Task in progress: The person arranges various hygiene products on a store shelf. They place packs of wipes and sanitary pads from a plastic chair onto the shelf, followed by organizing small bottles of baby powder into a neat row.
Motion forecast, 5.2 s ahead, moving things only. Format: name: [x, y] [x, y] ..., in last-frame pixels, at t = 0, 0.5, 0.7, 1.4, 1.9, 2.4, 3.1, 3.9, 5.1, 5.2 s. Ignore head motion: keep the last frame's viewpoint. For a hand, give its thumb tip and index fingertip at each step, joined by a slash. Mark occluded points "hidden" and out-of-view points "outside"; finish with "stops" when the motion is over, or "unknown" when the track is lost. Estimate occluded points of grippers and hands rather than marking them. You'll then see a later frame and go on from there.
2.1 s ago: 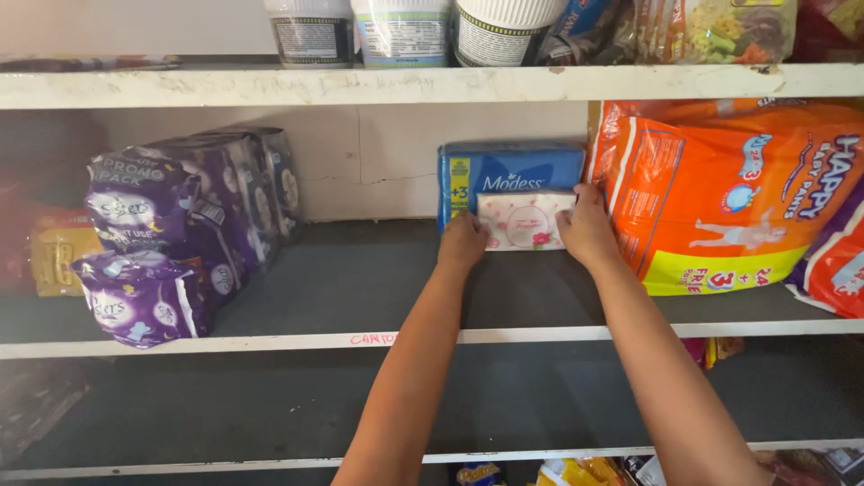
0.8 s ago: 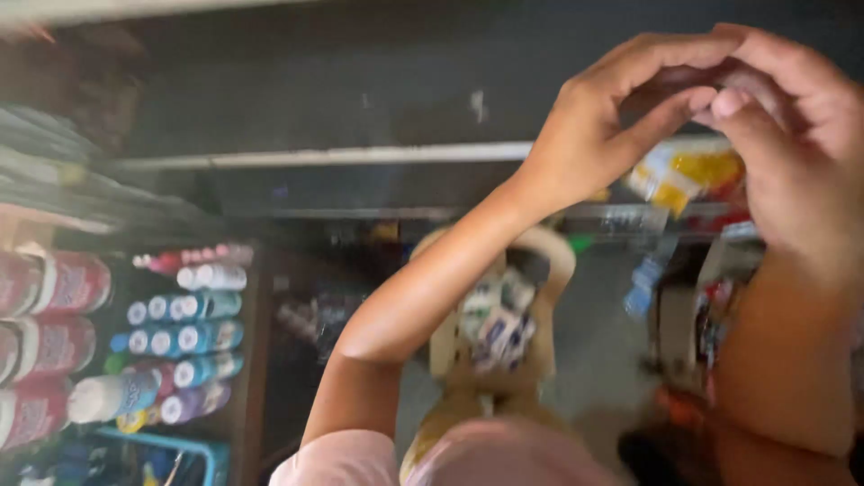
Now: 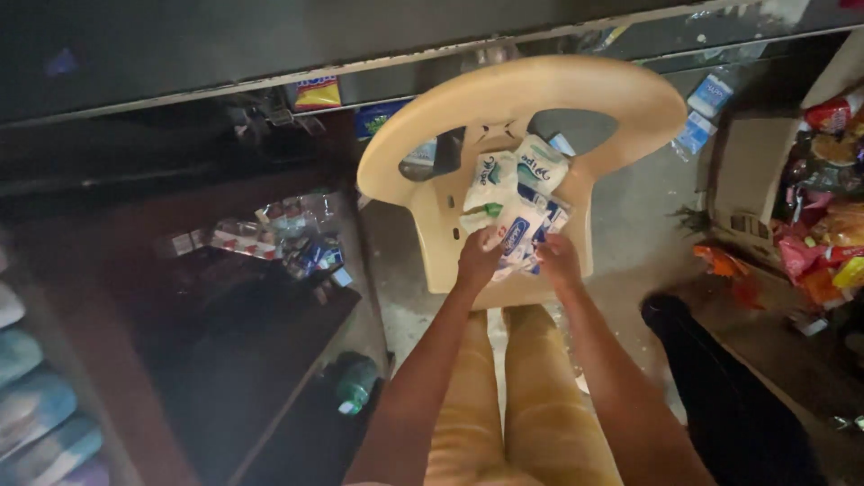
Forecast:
white wipes pack with blue oval label: [517, 232] [514, 240] [518, 263] hidden hidden hidden hidden hidden hidden hidden
white and teal Wipe pack: [491, 178] [491, 178] [491, 178] hidden hidden hidden hidden hidden [478, 336] [501, 367]
left hand: [505, 242]/[502, 228] [512, 249]/[508, 224] [516, 271]/[510, 231] unknown
right hand: [537, 246]/[544, 233] [521, 247]/[525, 244] [539, 253]/[536, 251] unknown

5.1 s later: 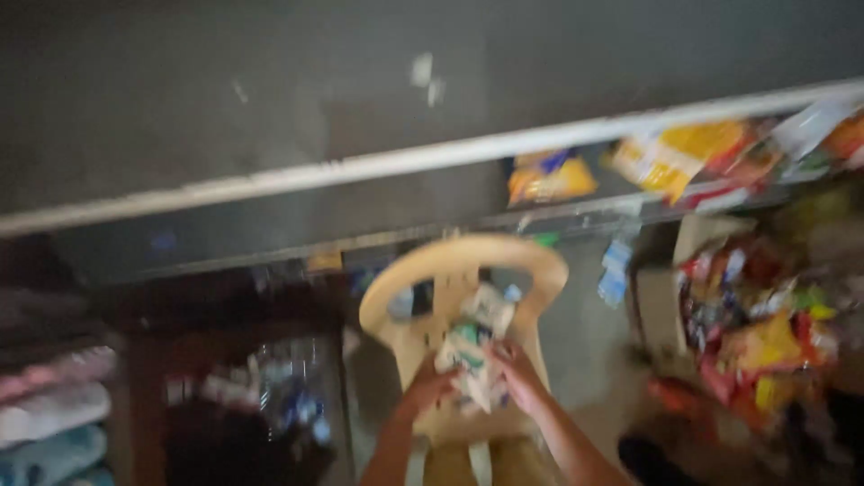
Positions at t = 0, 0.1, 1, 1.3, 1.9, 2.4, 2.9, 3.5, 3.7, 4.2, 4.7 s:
white and teal Wipe pack: [468, 364] [484, 377] hidden hidden hidden hidden hidden hidden hidden hidden hidden
white and teal Wipe pack: [490, 311] [490, 311] [490, 311] [490, 311] [490, 311] [490, 311] [490, 311] [490, 311] [490, 311] [501, 340] [520, 394]
right hand: [490, 347]/[488, 345] [503, 360]/[495, 355] unknown

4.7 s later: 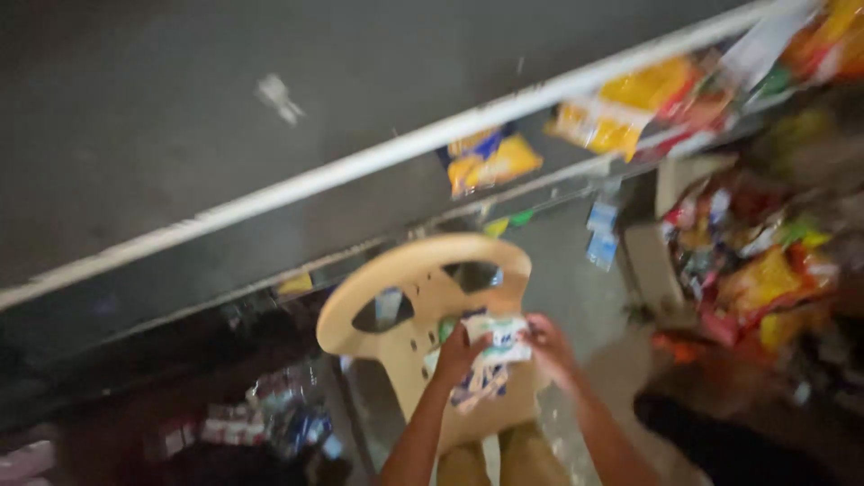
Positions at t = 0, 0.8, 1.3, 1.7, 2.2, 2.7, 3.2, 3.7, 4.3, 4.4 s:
white and teal Wipe pack: [435, 362] [435, 362] [435, 362] [435, 362] [435, 362] [435, 362] [435, 362] [435, 362] [478, 372] [466, 365]

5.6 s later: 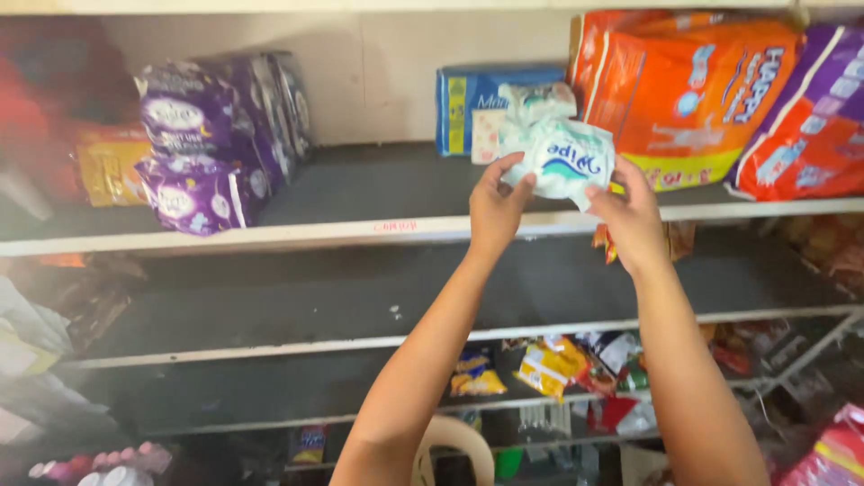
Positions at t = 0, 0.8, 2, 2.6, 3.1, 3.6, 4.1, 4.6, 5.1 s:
white and teal Wipe pack: [567, 161] [535, 76] hidden hidden hidden hidden [553, 37] stops
blue Sisters pad pack: outside outside outside outside [463, 485] [529, 294] [568, 134] [550, 141] [554, 126]
left hand: [536, 179]/[524, 161] [509, 119]/[516, 88] outside outside outside [470, 287]/[477, 281] [521, 148]/[513, 123] [502, 149]/[485, 117] [545, 232]/[547, 198]
right hand: [587, 194]/[603, 157] [554, 122]/[547, 87] outside outside outside [549, 311]/[529, 293] [607, 155]/[624, 110] [594, 162]/[594, 146] [558, 228]/[555, 212]

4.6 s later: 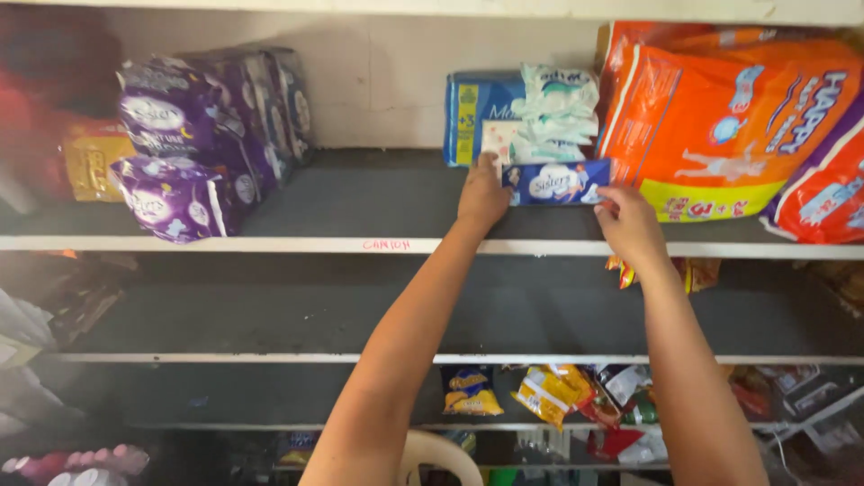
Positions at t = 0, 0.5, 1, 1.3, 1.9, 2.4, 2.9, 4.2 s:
blue Sisters pad pack: outside outside outside outside outside outside [546, 426] [584, 182]
left hand: [509, 188]/[493, 156] [540, 283]/[544, 251] outside outside outside outside [500, 438]/[483, 435] [544, 196]/[541, 174]
right hand: [598, 209]/[600, 192] [556, 276]/[554, 261] outside outside outside outside [596, 447]/[612, 434] [624, 211]/[632, 184]

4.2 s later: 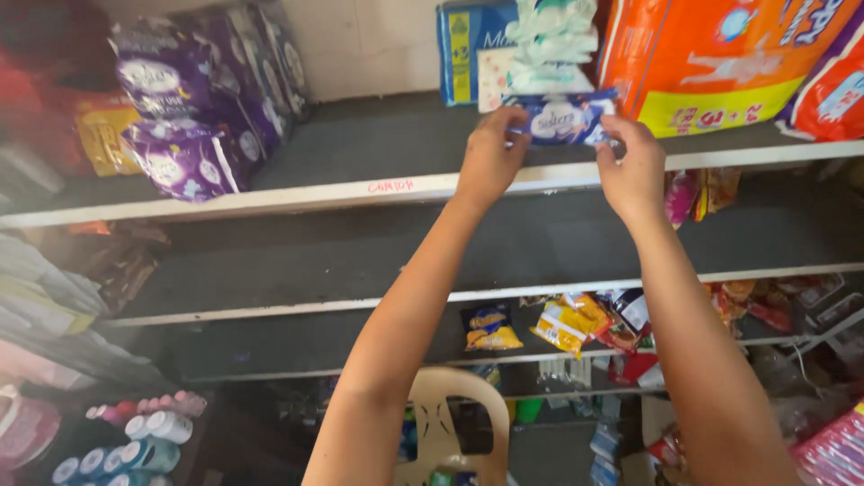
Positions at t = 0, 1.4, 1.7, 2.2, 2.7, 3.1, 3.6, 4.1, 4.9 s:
blue Sisters pad pack: [560, 121] hidden hidden hidden [570, 149] [570, 149] hidden hidden hidden
blue Sisters pad pack: hidden outside outside outside [490, 446] [561, 238] [572, 143] [538, 148] hidden
left hand: [527, 137]/[523, 117] outside outside outside [465, 425]/[465, 406] [494, 242]/[486, 234] [507, 160]/[492, 141] [547, 196]/[538, 156] outside/[444, 475]
right hand: [600, 145]/[606, 119] outside outside outside [521, 485]/[517, 460] [630, 255]/[625, 249] [638, 147]/[650, 133] [555, 192]/[557, 173] outside/[443, 475]

